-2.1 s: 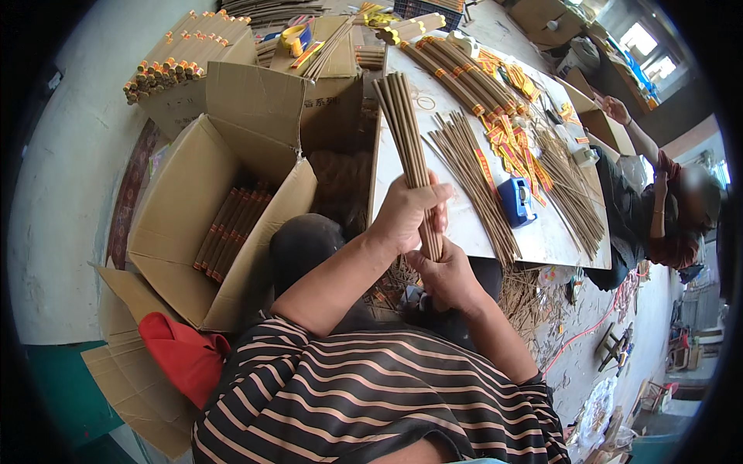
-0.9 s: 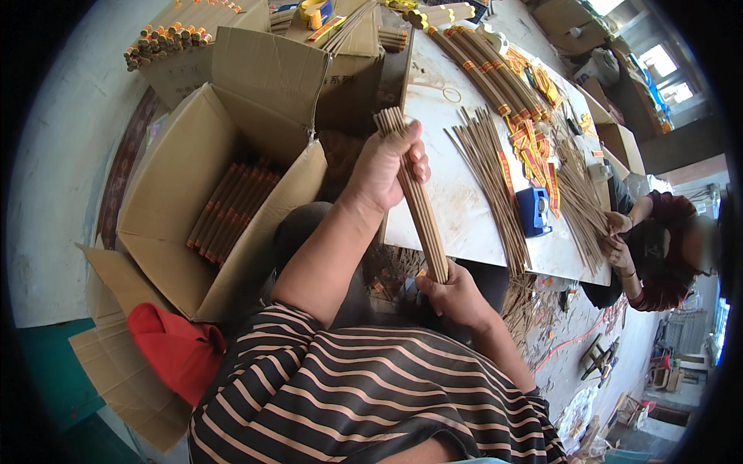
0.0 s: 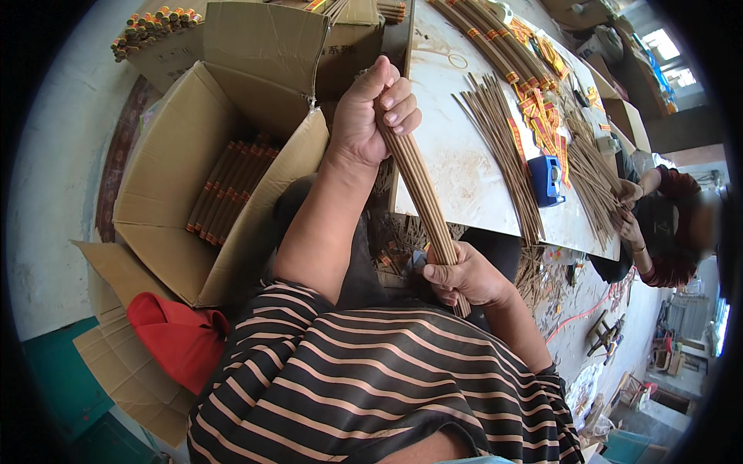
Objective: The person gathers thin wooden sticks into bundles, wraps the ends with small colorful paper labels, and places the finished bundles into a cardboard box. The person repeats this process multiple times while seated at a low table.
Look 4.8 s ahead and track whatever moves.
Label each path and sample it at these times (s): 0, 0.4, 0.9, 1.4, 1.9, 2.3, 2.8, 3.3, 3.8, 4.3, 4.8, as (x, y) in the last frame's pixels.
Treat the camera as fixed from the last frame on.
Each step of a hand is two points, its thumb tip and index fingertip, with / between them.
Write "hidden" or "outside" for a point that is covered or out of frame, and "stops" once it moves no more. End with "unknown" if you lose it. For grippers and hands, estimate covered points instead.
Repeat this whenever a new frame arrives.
bundle of thin wooden sticks: (420, 191) (418, 166) (421, 160) (556, 137) (529, 141) (528, 133) (478, 139) (446, 145) (521, 138) (491, 130) (506, 123)
left hand: (378, 59)/(384, 87) (401, 69)/(392, 88) (424, 94)/(412, 113) (595, 175)/(570, 167) (559, 165)/(540, 163) (577, 163)/(552, 160) (519, 91)/(495, 96) (479, 98)/(460, 110) (561, 158)/(540, 159) (541, 101)/(518, 105) (574, 172)/(547, 169)
right hand: (424, 266)/(428, 270) (435, 234)/(448, 234) (426, 231)/(438, 235) (466, 168)/(470, 150) (463, 162)/(468, 149) (448, 167)/(450, 156) (448, 209)/(457, 207) (428, 206)/(438, 207) (453, 163)/(452, 149) (449, 208)/(452, 208) (439, 267)/(441, 258)

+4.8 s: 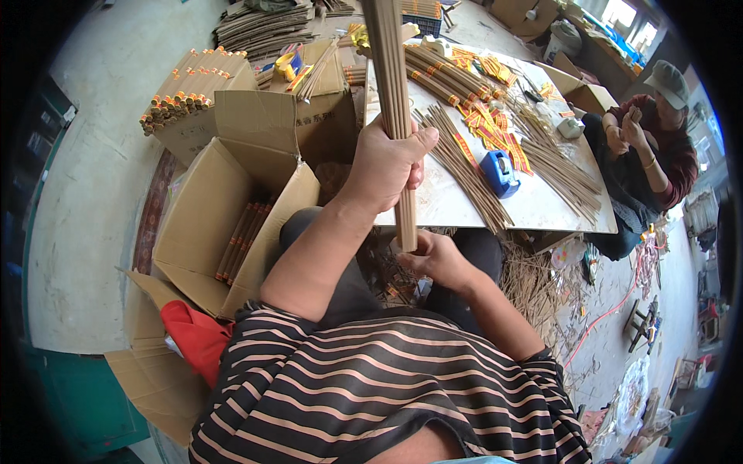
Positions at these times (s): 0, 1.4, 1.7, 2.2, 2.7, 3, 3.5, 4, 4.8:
bundle of thin wooden sticks: (397, 128) (487, 216) (492, 209) (487, 199) (387, 173) stops
left hand: (438, 133)/(416, 140) (463, 250)/(463, 233) (467, 233)/(461, 217) (451, 233)/(447, 224) (409, 180)/(402, 181) stops
right hand: (399, 256)/(403, 251) (498, 176)/(501, 198) (500, 170)/(502, 194) (551, 122)/(549, 143) (469, 150)/(475, 147) (468, 154)/(477, 151) (462, 158)/(467, 159) (467, 141)/(476, 148) (469, 122)/(486, 142)

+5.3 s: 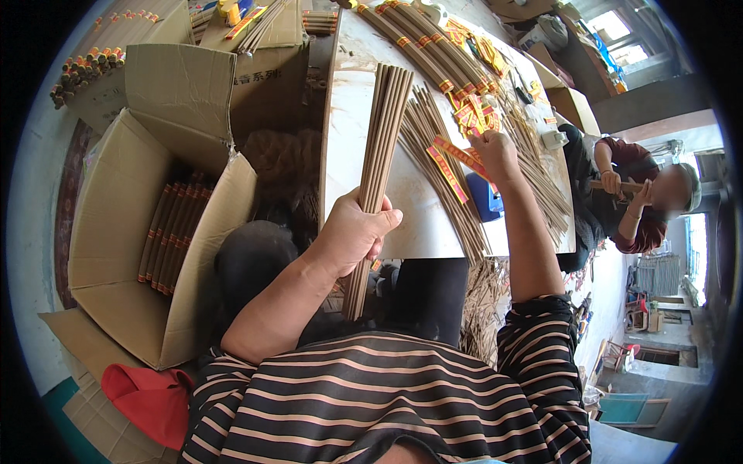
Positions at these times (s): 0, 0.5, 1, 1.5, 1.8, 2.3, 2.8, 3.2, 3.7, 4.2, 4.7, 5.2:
bundle of thin wooden sticks: (371, 197) (371, 197) (399, 225) (430, 267) (425, 296) (412, 293) (425, 298) (418, 304) (383, 254) (425, 289) (426, 294) (397, 272)
red and yellow paper label: (461, 159) (471, 170) (433, 254) (459, 281) (436, 309) (465, 314) (442, 288) (451, 286) (455, 281) (460, 256) (465, 262) (489, 268)
left hand: (400, 214)/(388, 216) (400, 212)/(392, 212) (428, 244)/(419, 242) (451, 296)/(439, 288) (436, 326)/(432, 313) (429, 321)/(420, 310) (435, 325)/(434, 315) (431, 333)/(424, 320) (421, 264)/(404, 267) (441, 317)/(431, 307) (440, 328)/(429, 315) (427, 294)/(411, 290)
right hand: (470, 135)/(481, 148) (465, 134)/(457, 150) (436, 238)/(436, 239) (465, 288)/(458, 288) (456, 329)/(449, 329) (475, 313)/(467, 315) (457, 289)/(448, 285) (468, 285)/(457, 280) (461, 286)/(453, 288) (476, 246)/(464, 241) (487, 245)/(478, 240) (505, 247)/(490, 237)

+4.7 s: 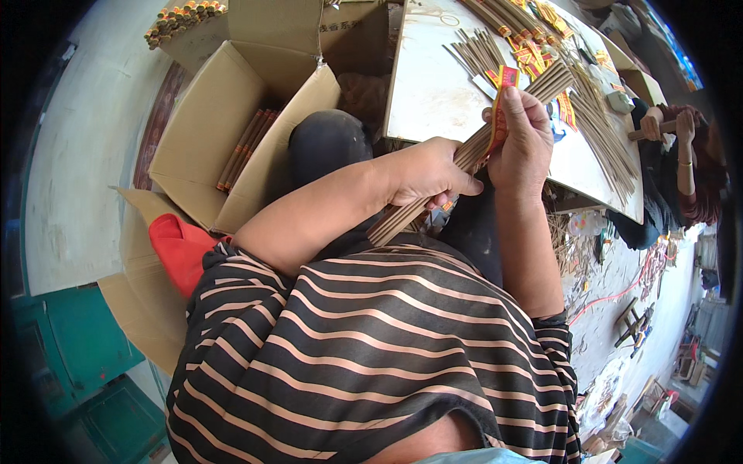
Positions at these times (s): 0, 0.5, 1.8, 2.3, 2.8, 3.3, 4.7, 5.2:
bundle of thin wooden sticks: (469, 154) (441, 124) (445, 173) (452, 177) (455, 179) (457, 178) (471, 197) (476, 207)
red and yellow paper label: (499, 114) (523, 122) (442, 173) (454, 177) (456, 181) (455, 184) (468, 205) (472, 215)
left hand: (483, 192)/(474, 182) (469, 150)/(455, 144) (455, 209)/(454, 193) (450, 176)/(455, 198) (445, 165)/(451, 203) (442, 165)/(448, 200) (466, 187)/(459, 153) (472, 187)/(475, 197)
right hand: (513, 93)/(507, 93) (531, 97)/(519, 94) (446, 174)/(451, 187) (453, 182)/(456, 194) (453, 182)/(461, 200) (454, 182)/(476, 187) (472, 209)/(458, 189) (472, 235)/(464, 202)

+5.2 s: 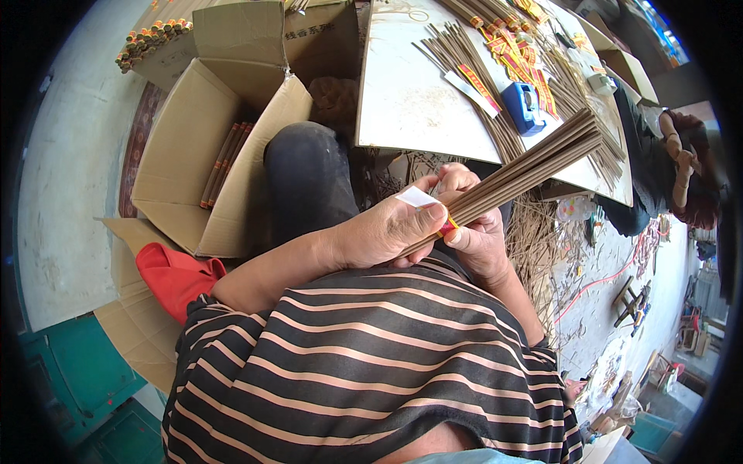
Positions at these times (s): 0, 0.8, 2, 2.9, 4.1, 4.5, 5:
bundle of thin wooden sticks: (450, 218) (449, 205) (451, 189) (444, 172) (460, 166) (461, 144) (450, 124)
red and yellow paper label: (447, 226) (436, 213) (449, 203) (442, 175) (450, 169) (448, 151) (445, 132)
left hand: (442, 201)/(450, 204) (444, 199)/(444, 224) (433, 197)/(444, 160) (430, 194)/(439, 148) (453, 173)/(449, 187) (452, 153)/(450, 164) (447, 130)/(448, 146)
right hand: (448, 249)/(438, 213) (450, 200)/(449, 186) (457, 171)/(452, 177) (444, 180)/(450, 163) (514, 93)/(502, 113) (500, 66)/(483, 83) (531, 110)/(533, 115)

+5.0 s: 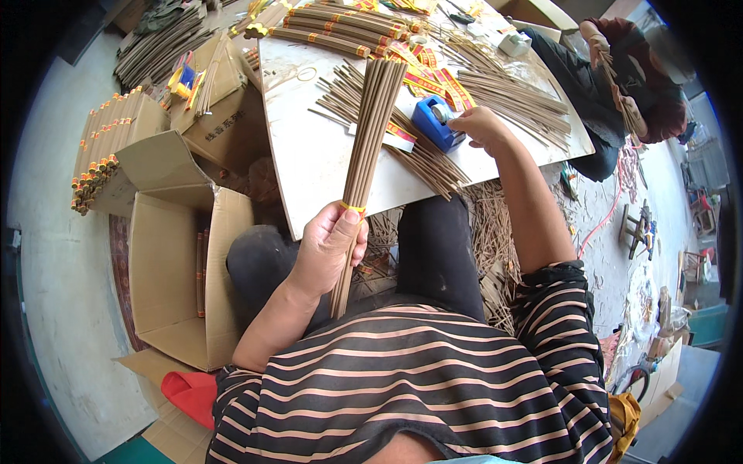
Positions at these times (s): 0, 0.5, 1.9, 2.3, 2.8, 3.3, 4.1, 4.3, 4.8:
bundle of thin wooden sticks: (355, 200) hidden (349, 217) (357, 227) (360, 226) (360, 226) (359, 233) (358, 236) (354, 230)
red and yellow paper label: (353, 210) hidden (348, 222) (354, 233) (361, 230) (359, 230) (359, 236) (356, 239) (353, 232)
right hand: (447, 119)/(452, 122) (461, 131)/(460, 132) (399, 234)/(403, 233) (365, 250)/(372, 245) (369, 246)/(375, 241) (367, 239)/(382, 239) (367, 246)/(391, 236) (371, 246)/(390, 232) (361, 244)/(378, 221)

